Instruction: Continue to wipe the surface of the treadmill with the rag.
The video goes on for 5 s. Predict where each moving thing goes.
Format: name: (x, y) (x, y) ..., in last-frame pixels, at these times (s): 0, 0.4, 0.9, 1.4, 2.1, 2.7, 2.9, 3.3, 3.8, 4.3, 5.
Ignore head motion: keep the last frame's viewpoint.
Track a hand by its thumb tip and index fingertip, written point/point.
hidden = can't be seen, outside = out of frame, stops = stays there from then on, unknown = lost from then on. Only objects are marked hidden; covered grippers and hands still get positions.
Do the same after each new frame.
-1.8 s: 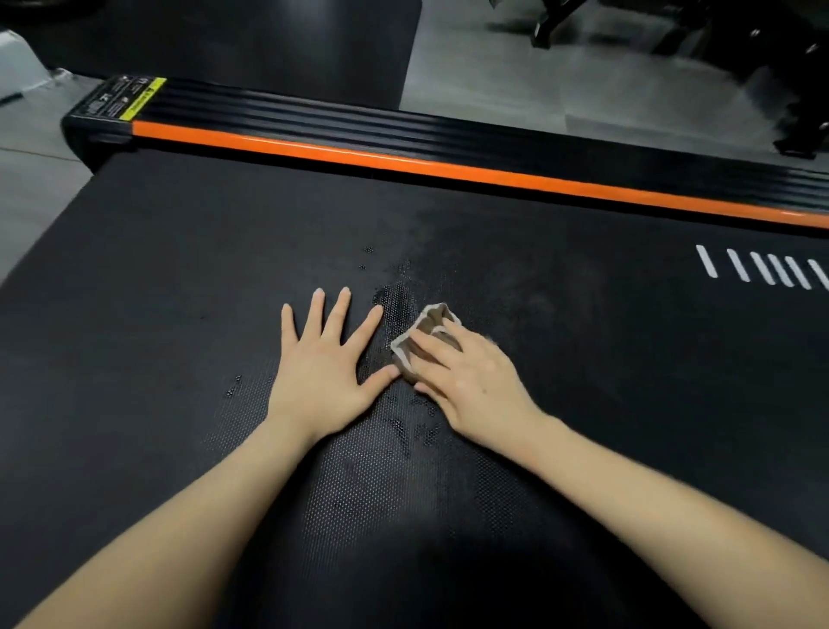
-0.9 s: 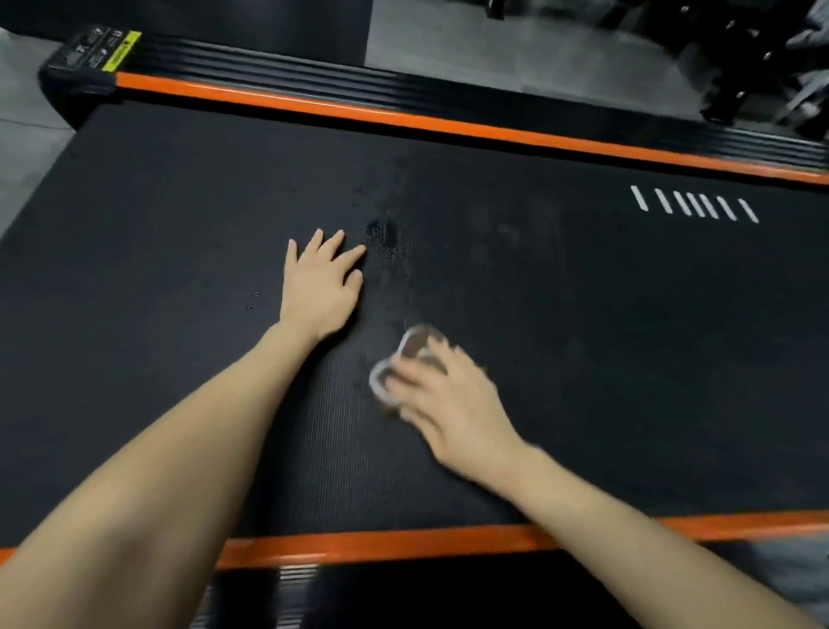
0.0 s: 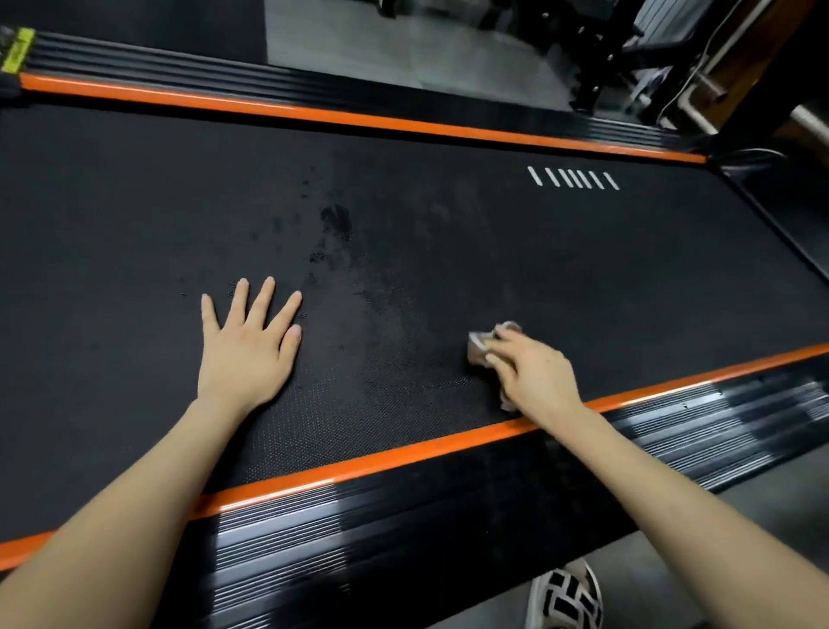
brown rag with white trim: (492, 353) (437, 355) (394, 350) (356, 317) (330, 204) (358, 174) (338, 167) (374, 147) (347, 134) (315, 233) (334, 286)
left hand: (296, 323)/(292, 293) (297, 322)/(294, 293) (297, 326)/(294, 298) (298, 324)/(295, 298) (273, 246)/(260, 221) (273, 247)/(261, 224) (273, 245)/(261, 219) (274, 244)/(261, 218) (274, 246)/(262, 223) (273, 244)/(261, 217) (273, 271)/(261, 238)
right hand: (489, 348)/(477, 330) (445, 327)/(450, 288) (384, 371)/(370, 370) (351, 339)/(339, 329) (327, 219)/(319, 210) (358, 186)/(342, 178) (338, 180)/(326, 176) (374, 156)/(366, 150) (349, 143)/(340, 137) (331, 250)/(311, 243) (346, 318)/(322, 299)

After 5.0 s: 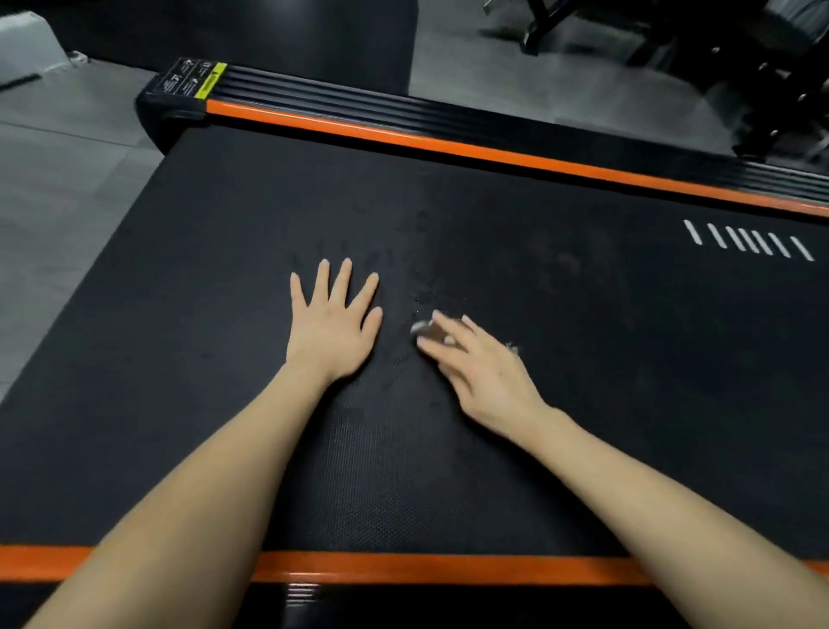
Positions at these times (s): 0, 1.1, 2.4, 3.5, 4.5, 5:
brown rag with white trim: (437, 333) (425, 456) (416, 270) (404, 175) (376, 350) (433, 414)
left hand: (377, 306)/(372, 269) (369, 360)/(370, 319) (363, 357)/(351, 319) (313, 281)/(310, 256) (308, 272)/(308, 241) (300, 286)/(308, 255)
right hand: (443, 372)/(421, 345) (400, 497)/(388, 450) (419, 273)/(415, 261) (405, 174)/(406, 169) (388, 365)/(366, 350) (440, 437)/(419, 414)

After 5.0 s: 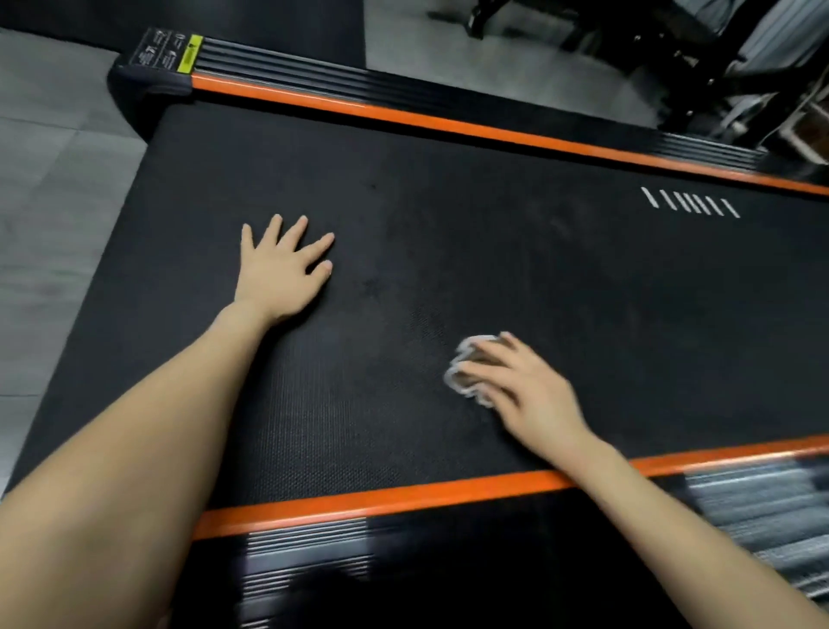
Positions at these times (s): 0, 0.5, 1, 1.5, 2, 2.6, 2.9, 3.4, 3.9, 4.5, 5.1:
brown rag with white trim: (475, 364) (451, 405) (430, 373) (396, 356) (381, 328) (361, 184) (346, 182) (444, 151) (390, 149) (362, 208) (372, 282)
left hand: (328, 260)/(329, 230) (328, 285)/(331, 251) (325, 300)/(328, 267) (321, 271)/(321, 243) (320, 261)/(316, 233) (307, 212)/(299, 184) (307, 210)/(301, 184) (307, 214)/(299, 194) (306, 208)/(301, 184) stops
right hand: (485, 383)/(461, 367) (456, 422)/(428, 398) (445, 367)/(421, 341) (418, 376)/(389, 360) (396, 358)/(364, 336) (373, 186)/(356, 179) (363, 202)/(340, 194) (451, 156)/(439, 147) (376, 93)/(374, 76) (349, 224)/(340, 216) (353, 302)/(338, 289)

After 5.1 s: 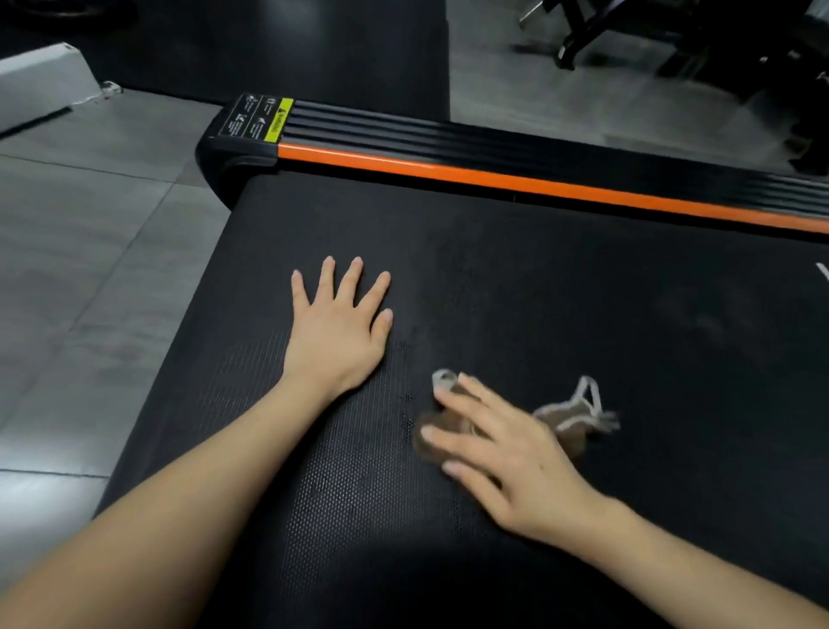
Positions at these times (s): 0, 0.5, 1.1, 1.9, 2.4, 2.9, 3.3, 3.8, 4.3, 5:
brown rag with white trim: (471, 421) (461, 420) outside (378, 614) (392, 313) (392, 305) (376, 317) (454, 201) (518, 206) (455, 241)
left hand: (386, 306)/(384, 267) (385, 309)/(382, 271) (278, 522)/(280, 445) (267, 462)/(274, 411) (296, 381)/(301, 330) (292, 381)/(300, 332) (294, 374)/(303, 329) (310, 309)/(317, 264) (311, 307)/(314, 272) (310, 307)/(305, 258)
right hand: (446, 452)/(426, 423) (429, 451)/(418, 425) outside outside (361, 329)/(351, 298) (359, 336)/(363, 294) (354, 363)/(340, 347) (431, 214)/(427, 207) (516, 228)/(499, 217) (403, 211)/(406, 184)

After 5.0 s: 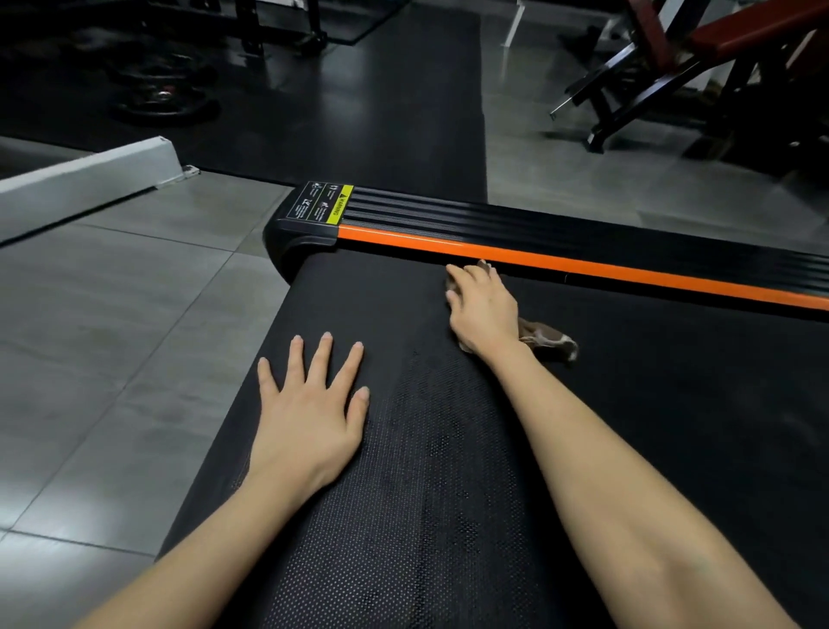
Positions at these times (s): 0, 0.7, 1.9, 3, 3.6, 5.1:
brown rag with white trim: (503, 318) (435, 350) outside outside (329, 588) (417, 298)
left hand: (363, 388)/(358, 334) (346, 379)/(346, 336) outside/(261, 534) (233, 620)/(261, 547) (253, 527)/(284, 460) (300, 406)/(304, 367)
right hand: (452, 288)/(454, 262) (401, 342)/(399, 313) outside outside (321, 622)/(326, 562) (407, 309)/(408, 289)

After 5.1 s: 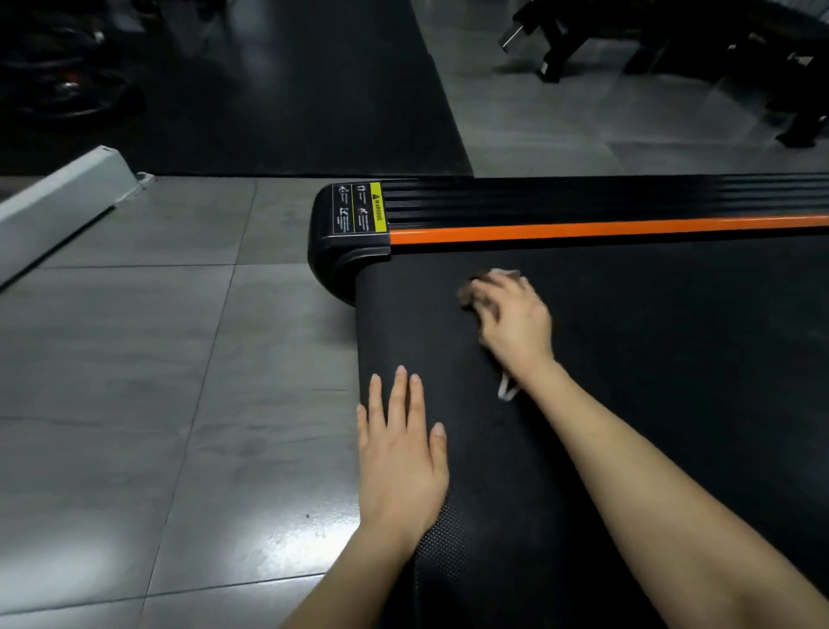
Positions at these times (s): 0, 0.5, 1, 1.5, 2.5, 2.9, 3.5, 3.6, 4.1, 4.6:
brown rag with white trim: (488, 292) (484, 269) (426, 293) (479, 484) outside (419, 509) (386, 284) (387, 289) outside (628, 616)
left hand: (435, 423)/(413, 383) (434, 424)/(414, 384) (421, 410)/(404, 362) (392, 525)/(374, 470) (367, 568)/(394, 533) (369, 496)/(389, 470) (384, 485)/(377, 449) (382, 482)/(374, 447) (342, 495)/(355, 475) (469, 480)/(453, 421)
right hand: (483, 304)/(475, 284) (471, 257)/(471, 248) (415, 308)/(400, 295) (484, 502)/(447, 473) outside (420, 556)/(383, 533) (381, 291)/(364, 287) (376, 300)/(363, 297) outside outside/(577, 617)

